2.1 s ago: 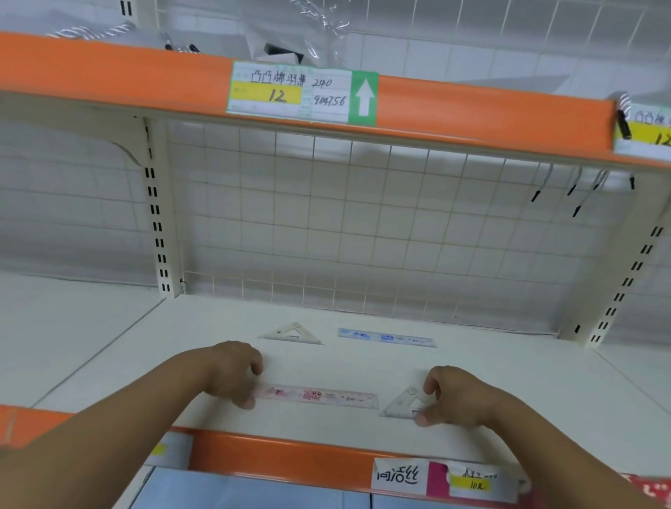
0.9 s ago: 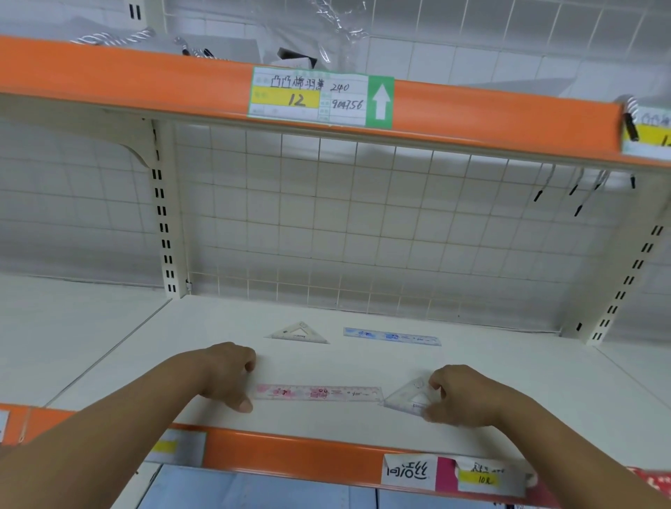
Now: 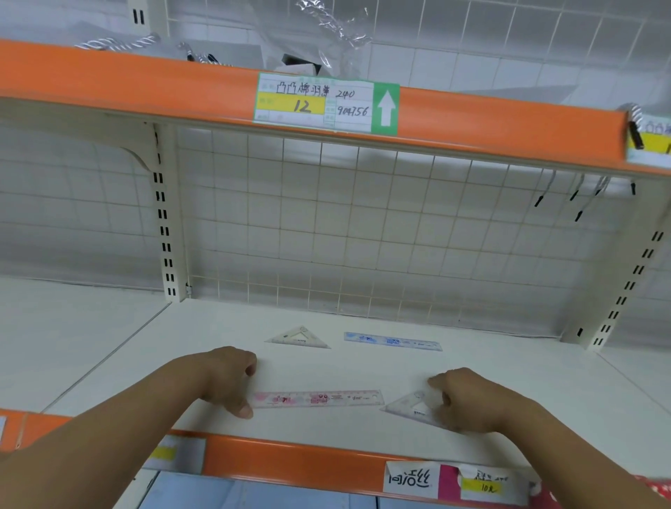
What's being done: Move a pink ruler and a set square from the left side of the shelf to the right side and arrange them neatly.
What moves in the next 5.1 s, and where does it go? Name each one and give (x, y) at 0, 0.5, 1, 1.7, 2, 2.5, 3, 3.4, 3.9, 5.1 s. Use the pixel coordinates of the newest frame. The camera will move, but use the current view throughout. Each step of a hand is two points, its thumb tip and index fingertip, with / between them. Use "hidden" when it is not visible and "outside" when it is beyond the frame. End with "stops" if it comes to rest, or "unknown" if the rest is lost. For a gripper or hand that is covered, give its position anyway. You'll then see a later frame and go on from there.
pink patterned ruler: (317, 399) (317, 399) (317, 399) (317, 399) (317, 399) (317, 399) (317, 399) (316, 400) (337, 397) (386, 358)
clear set square: (418, 408) (421, 408) (404, 388) (289, 337) (286, 336) (289, 339) (294, 336) stops
left hand: (252, 411)/(254, 370) (254, 413)/(255, 370) (254, 414)/(254, 369) (210, 415)/(209, 375) (208, 416)/(208, 375) (214, 410)/(209, 376) (219, 409)/(214, 376) (255, 408)/(252, 374) (258, 412)/(254, 378) (258, 413)/(254, 377)
right hand: (436, 406)/(438, 407) (414, 425)/(413, 390) (405, 397)/(398, 367) (289, 341)/(294, 325) (285, 338)/(292, 330) (288, 337)/(297, 334) (293, 340)/(296, 328) (338, 395)/(336, 381) (363, 393)/(363, 387) (410, 363)/(408, 360)

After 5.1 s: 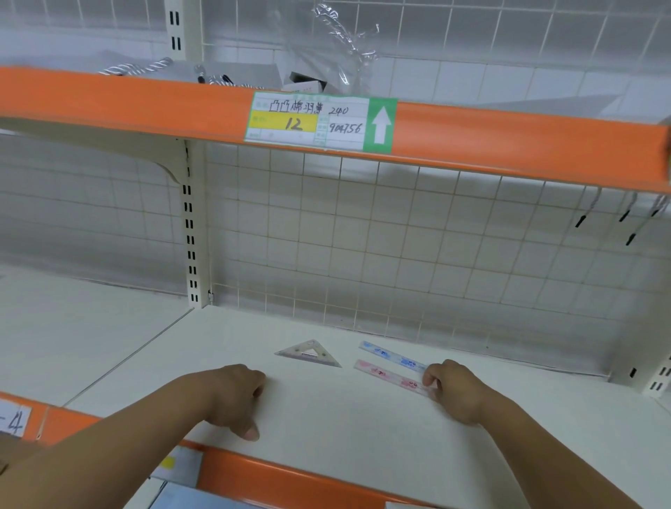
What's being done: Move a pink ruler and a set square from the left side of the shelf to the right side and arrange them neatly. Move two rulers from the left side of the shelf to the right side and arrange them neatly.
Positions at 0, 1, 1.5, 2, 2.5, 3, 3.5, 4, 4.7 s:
left hand: (259, 429)/(260, 390) (260, 432)/(260, 391) (268, 425)/(260, 391) (228, 419)/(203, 407) outside outside outside outside outside
right hand: (427, 390)/(424, 387) (414, 390)/(402, 389) (408, 382)/(405, 393) (296, 392)/(321, 401) (38, 414)/(63, 420) outside outside outside outside

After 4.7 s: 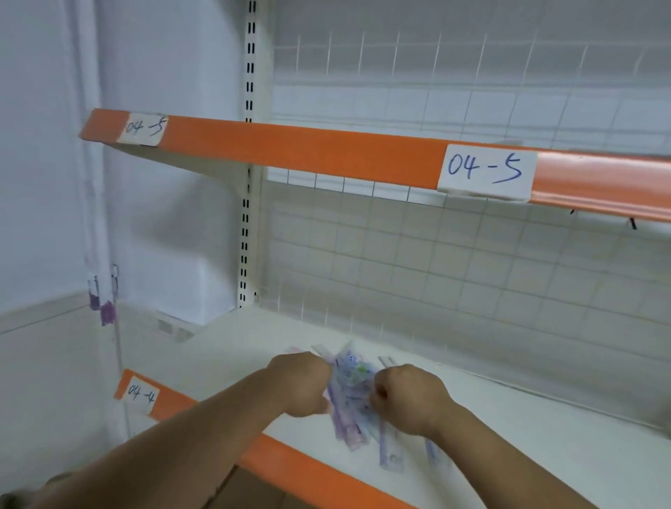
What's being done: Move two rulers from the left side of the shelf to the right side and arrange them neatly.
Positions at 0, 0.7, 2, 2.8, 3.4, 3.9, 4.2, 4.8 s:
clear straight ruler: hidden (378, 399) (378, 390) (432, 422) (614, 501) outside outside outside
clear straight ruler: hidden hidden (340, 408) (366, 427) (479, 474) outside outside outside
left hand: (331, 400)/(319, 385) (323, 394)/(341, 385) (314, 400)/(326, 384) (345, 421)/(355, 406) (467, 470)/(466, 452) outside outside outside
right hand: (375, 389)/(392, 402) (410, 404)/(405, 397) (407, 396)/(406, 386) (479, 450)/(474, 429) outside/(644, 496) outside outside outside

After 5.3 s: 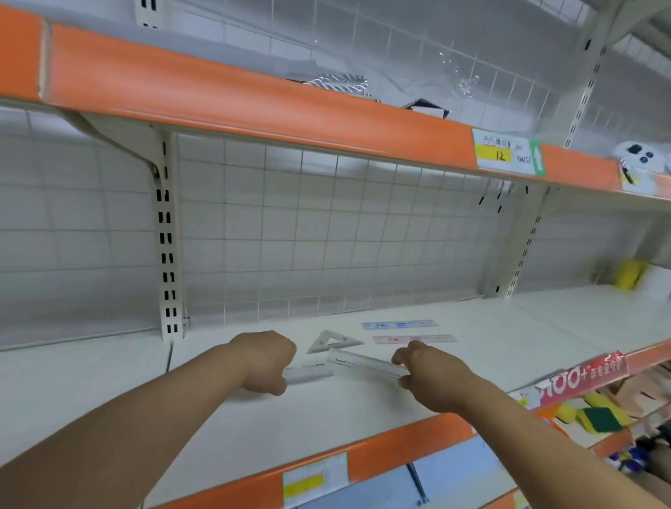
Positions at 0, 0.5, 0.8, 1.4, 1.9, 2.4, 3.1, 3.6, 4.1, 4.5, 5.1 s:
clear straight ruler: (373, 364) (402, 342) (443, 337) (494, 356) (495, 356) (498, 357) (498, 354) (500, 355) (504, 351) (505, 338) (483, 315)
clear straight ruler: (294, 375) (363, 358) (446, 350) (506, 361) (503, 364) (508, 364) (511, 354) stops
left hand: (283, 377)/(283, 361) (324, 367)/(318, 354) (381, 364)/(369, 351) (420, 375)/(408, 363) (422, 377)/(412, 361) (412, 403)/(381, 393) (419, 405)/(383, 391) (424, 407)/(385, 389) (425, 408)/(387, 389) (430, 401)/(391, 384) (468, 370)/(435, 348)
right hand: (397, 373)/(390, 354) (417, 346)/(405, 334) (451, 338)/(436, 330) (487, 357)/(470, 351) (489, 357)/(472, 348) (485, 361)/(480, 352) (487, 357)/(468, 349) (497, 363)/(487, 353) (495, 357)/(490, 351) (496, 345)/(494, 343) (476, 321)/(469, 319)

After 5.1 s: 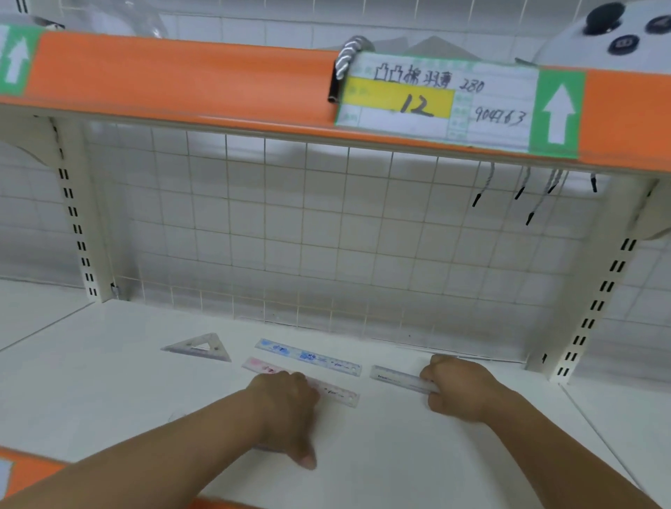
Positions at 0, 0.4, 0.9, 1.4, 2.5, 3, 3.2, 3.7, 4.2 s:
clear straight ruler: (182, 444) (182, 444) (182, 444) (208, 448) (183, 445) (206, 434) (254, 436) (408, 409) (443, 395)
left hand: (316, 454)/(306, 401) (327, 464)/(319, 408) (312, 467)/(307, 411) (219, 453)/(222, 394) (173, 462)/(180, 408) (186, 465)/(199, 405) (212, 469)/(225, 403) (327, 485)/(321, 413) (356, 487)/(331, 431)
right hand: (430, 391)/(429, 385) (433, 390)/(435, 388) (437, 382)/(423, 388) (305, 400)/(302, 391) (268, 441)/(251, 404) (289, 445)/(293, 428) (321, 440)/(321, 421) (435, 420)/(425, 396) (462, 397)/(452, 390)

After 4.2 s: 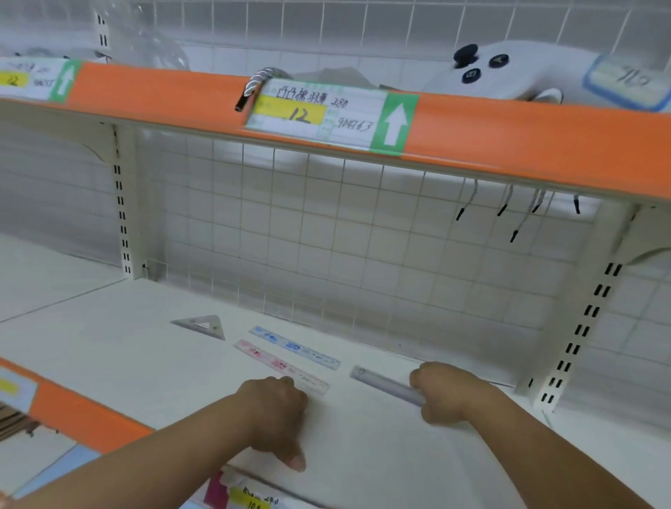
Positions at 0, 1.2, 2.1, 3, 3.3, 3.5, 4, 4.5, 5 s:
clear straight ruler: (396, 388) (370, 377) (279, 370) hidden hidden hidden hidden hidden hidden
left hand: (304, 459)/(296, 410) (300, 423)/(284, 391) outside outside outside outside outside outside outside
right hand: (428, 402)/(420, 395) (384, 385)/(381, 383) (42, 364)/(56, 360) outside outside outside outside outside outside

